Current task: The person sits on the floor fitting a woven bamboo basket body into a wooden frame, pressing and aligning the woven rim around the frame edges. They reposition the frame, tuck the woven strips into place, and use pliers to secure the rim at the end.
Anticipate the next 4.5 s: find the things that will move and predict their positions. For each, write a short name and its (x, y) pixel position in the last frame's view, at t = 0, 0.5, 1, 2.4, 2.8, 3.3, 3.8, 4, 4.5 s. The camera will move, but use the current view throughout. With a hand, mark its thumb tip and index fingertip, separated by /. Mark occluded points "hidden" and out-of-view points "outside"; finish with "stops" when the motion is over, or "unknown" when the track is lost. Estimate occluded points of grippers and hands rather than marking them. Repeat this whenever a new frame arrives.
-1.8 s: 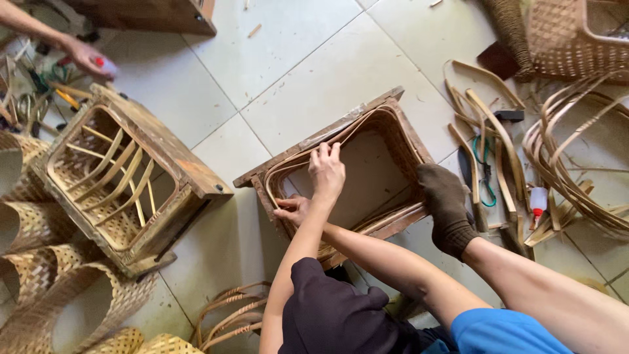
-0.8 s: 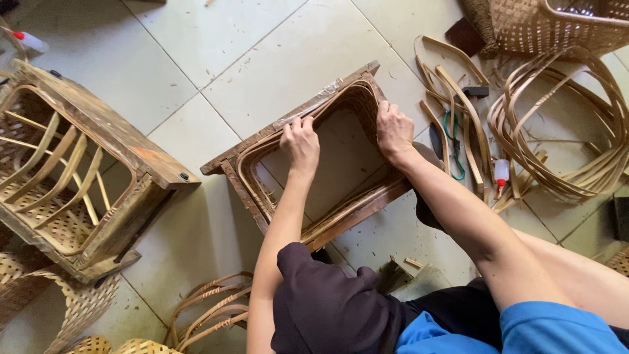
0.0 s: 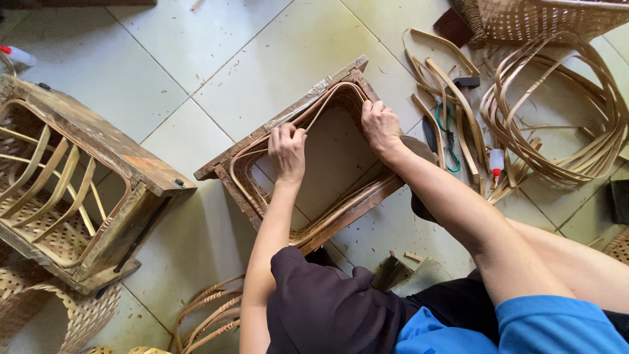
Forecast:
wooden frame with woven basket body: (309, 159) (316, 160) (314, 165) (319, 169) (320, 168) (319, 169) (317, 164) stops
thin bamboo rim strip: (300, 132) (302, 131) (298, 138) (296, 134) (295, 133) (289, 142) (296, 146) (298, 149) (302, 152)
left hand: (305, 132)/(302, 130) (309, 129)/(301, 129) (310, 138)/(287, 114) (310, 134)/(281, 126) (310, 128)/(283, 122) (236, 193)/(224, 197) (238, 189)/(227, 199) stops
right hand: (371, 105)/(372, 105) (421, 127)/(425, 119) (401, 193)/(386, 179) (315, 227)/(318, 220) (322, 233)/(325, 225) (291, 142)/(282, 137) (294, 147)/(291, 145) (296, 149)/(294, 148) (298, 153)/(296, 149)

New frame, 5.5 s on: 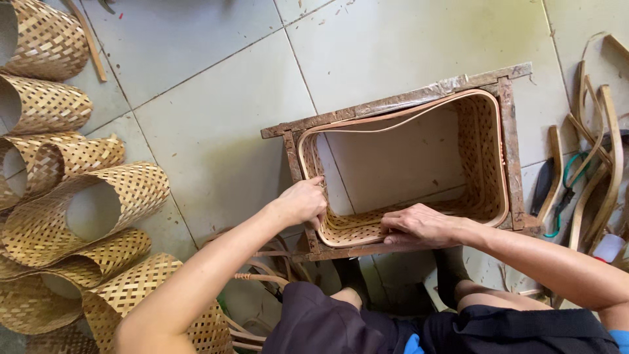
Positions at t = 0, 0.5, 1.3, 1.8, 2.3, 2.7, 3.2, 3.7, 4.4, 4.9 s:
wooden frame with woven basket body: (403, 167) (402, 167) (395, 173) (394, 178) (393, 178) (391, 179) (387, 189) (364, 176) stops
thin bamboo rim strip: (385, 129) (386, 129) (381, 133) (386, 132) (386, 131) (385, 127) (389, 127) (352, 123) (354, 118) (357, 120)
dark-handled cutting tool: (543, 187) (543, 187) (543, 187) (543, 187) (543, 187) (543, 187) hidden hidden (553, 212) (546, 194)
left hand: (316, 231)/(316, 219) (317, 230)/(316, 220) (384, 152)/(371, 119) (396, 134)/(364, 110) (394, 133)/(362, 112) (390, 133)/(360, 112) (389, 156)/(390, 122) (453, 122)/(426, 114) (458, 120)/(433, 110) (463, 121)/(435, 119)
right hand: (387, 244)/(391, 234) (386, 236)/(390, 230) (399, 218)/(397, 207) (374, 253)/(385, 240) (370, 239)/(378, 226) (369, 240)/(376, 229) (496, 179)/(488, 172) (509, 198)/(537, 187) (546, 225)/(555, 203) (517, 200)/(517, 190)

